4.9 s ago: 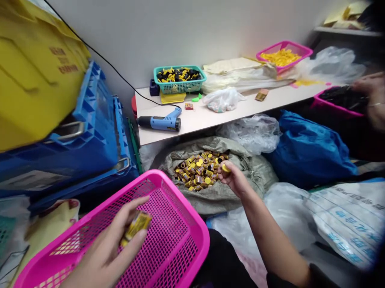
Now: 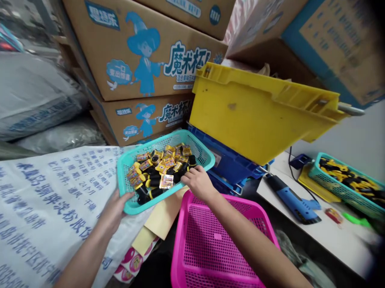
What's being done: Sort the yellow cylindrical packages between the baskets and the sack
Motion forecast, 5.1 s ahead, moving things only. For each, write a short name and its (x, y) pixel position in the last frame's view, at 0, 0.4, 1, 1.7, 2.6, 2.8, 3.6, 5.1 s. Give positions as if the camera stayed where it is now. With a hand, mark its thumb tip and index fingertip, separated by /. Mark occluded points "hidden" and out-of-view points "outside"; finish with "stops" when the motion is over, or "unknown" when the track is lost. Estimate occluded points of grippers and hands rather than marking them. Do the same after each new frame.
pink plastic basket: (220, 238) (214, 251) outside outside stops
teal basket of yellow packages: (164, 170) (184, 205) (215, 257) (224, 261) stops
yellow-capped cylinder: hidden hidden hidden hidden (206, 224) (208, 225) (205, 256) hidden
right hand: (183, 178)/(183, 182) (274, 270)/(284, 264) outside (221, 240)/(221, 223) (214, 243)/(212, 233) (227, 249)/(228, 242) (226, 268)/(222, 253) (208, 226)/(211, 219)

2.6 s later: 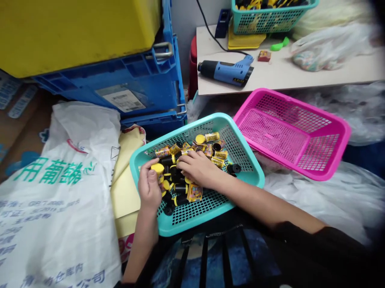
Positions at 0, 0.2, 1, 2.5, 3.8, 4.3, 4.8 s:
yellow-capped cylinder: (157, 170) (158, 170) (177, 189) hidden hidden hidden hidden
yellow-capped cylinder: hidden hidden hidden hidden (175, 185) (172, 190) (172, 197)
yellow printed label sleeve: hidden hidden hidden (162, 179) (170, 189) (171, 192) (172, 197)
left hand: (153, 169)/(155, 161) (158, 171)/(154, 160) (183, 189)/(183, 188) (156, 178)/(156, 179) (184, 189)/(178, 177) (183, 192)/(177, 181) (184, 195)/(180, 186)
right hand: (183, 171)/(178, 167) (190, 167)/(189, 162) (186, 185)/(182, 177) (171, 166)/(171, 158) (182, 177)/(173, 175) (179, 183)/(176, 180) (180, 190)/(179, 183)

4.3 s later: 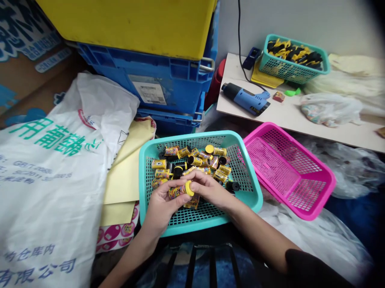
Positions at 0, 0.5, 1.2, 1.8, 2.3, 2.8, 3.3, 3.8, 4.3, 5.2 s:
yellow-capped cylinder: (183, 190) (183, 197) (161, 188) (160, 186) hidden hidden hidden hidden hidden hidden
yellow-capped cylinder: hidden hidden hidden hidden hidden hidden (211, 197) (214, 185) (204, 177) (196, 187)
yellow printed label sleeve: hidden hidden hidden (203, 182) (186, 175) (190, 179) (190, 178) (189, 179) (186, 180) (189, 188)
left hand: (190, 195)/(185, 183) (191, 198)/(189, 188) (171, 186)/(174, 176) (205, 190)/(199, 174) (185, 175)/(178, 156) (186, 172)/(186, 166) (188, 171)/(185, 165) (185, 174)/(184, 171) (183, 174)/(186, 170) (201, 193)/(198, 179)
right hand: (189, 185)/(182, 181) (190, 192)/(184, 185) (217, 168)/(217, 168) (218, 182)/(212, 184) (209, 172)/(207, 168) (205, 168)/(207, 172) (215, 202)/(213, 190) (217, 185)/(213, 177) (208, 181)/(205, 169) (206, 181)/(194, 172)

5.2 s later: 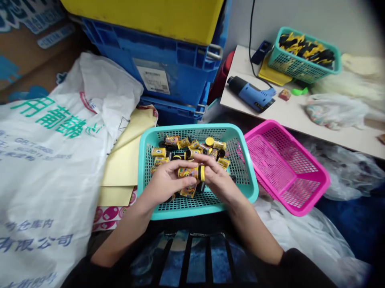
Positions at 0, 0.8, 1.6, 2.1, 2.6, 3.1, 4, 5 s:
yellow-capped cylinder: (194, 174) (176, 166) hidden hidden hidden hidden hidden hidden
yellow-capped cylinder: hidden hidden hidden hidden hidden hidden (201, 181) (204, 163)
yellow printed label sleeve: (187, 174) (171, 167) hidden hidden hidden hidden hidden hidden
yellow printed label sleeve: hidden hidden hidden (188, 172) (199, 165) (195, 160) (186, 158) (191, 164)
left hand: (198, 178)/(196, 166) (181, 168)/(180, 158) (183, 167)/(184, 168) (172, 158)/(173, 153) (196, 161)/(190, 149) (196, 169)/(191, 154) (188, 155)/(183, 147) (189, 159)/(190, 155)
right hand: (204, 168)/(192, 160) (206, 154)/(203, 154) (191, 173)/(197, 174) (195, 169)/(199, 173) (215, 163)/(209, 160) (202, 155)/(202, 164) (196, 184)/(202, 176) (207, 165)/(204, 156)

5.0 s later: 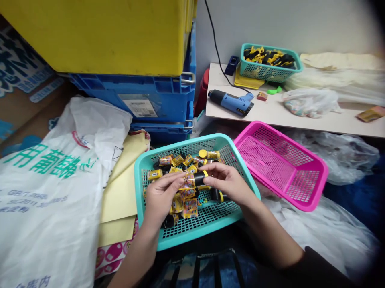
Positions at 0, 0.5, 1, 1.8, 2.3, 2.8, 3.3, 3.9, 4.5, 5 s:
yellow-capped cylinder: (199, 178) (192, 185) (188, 190) hidden hidden hidden hidden hidden hidden hidden
yellow-capped cylinder: hidden hidden hidden hidden (215, 194) (216, 192) (198, 176) (194, 184) (184, 192) (185, 203)
yellow printed label sleeve: (187, 182) (186, 187) (184, 192) hidden hidden hidden hidden hidden hidden hidden
yellow printed label sleeve: hidden hidden hidden hidden (189, 185) (186, 191) (179, 187) (177, 186) (178, 193) (176, 206)
left hand: (184, 178)/(185, 174) (197, 189)/(193, 177) (191, 193)/(190, 183) (175, 184)/(177, 183) (187, 182)/(180, 169) (181, 183)/(180, 185) (175, 181)/(174, 182) (172, 177)/(175, 178) (191, 197)/(186, 184) (183, 205)/(184, 187)
right hand: (202, 181)/(199, 171) (200, 177)/(186, 176) (207, 174)/(198, 175) (190, 188)/(197, 188) (214, 181)/(218, 182) (223, 197)/(217, 188) (205, 176)/(200, 167) (198, 183)/(193, 178) (192, 183)/(177, 178) (192, 213)/(183, 185)

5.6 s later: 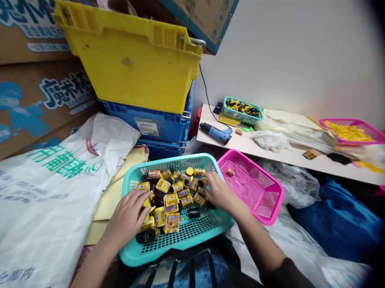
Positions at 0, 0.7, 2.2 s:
handful of yellow cylindrical packages: (200, 182) hidden (237, 166)
left hand: (149, 205)/(151, 193) (167, 172)/(167, 173) (228, 132)/(230, 139)
right hand: (210, 187)/(205, 178) (215, 161)/(216, 156) (243, 158)/(247, 158)

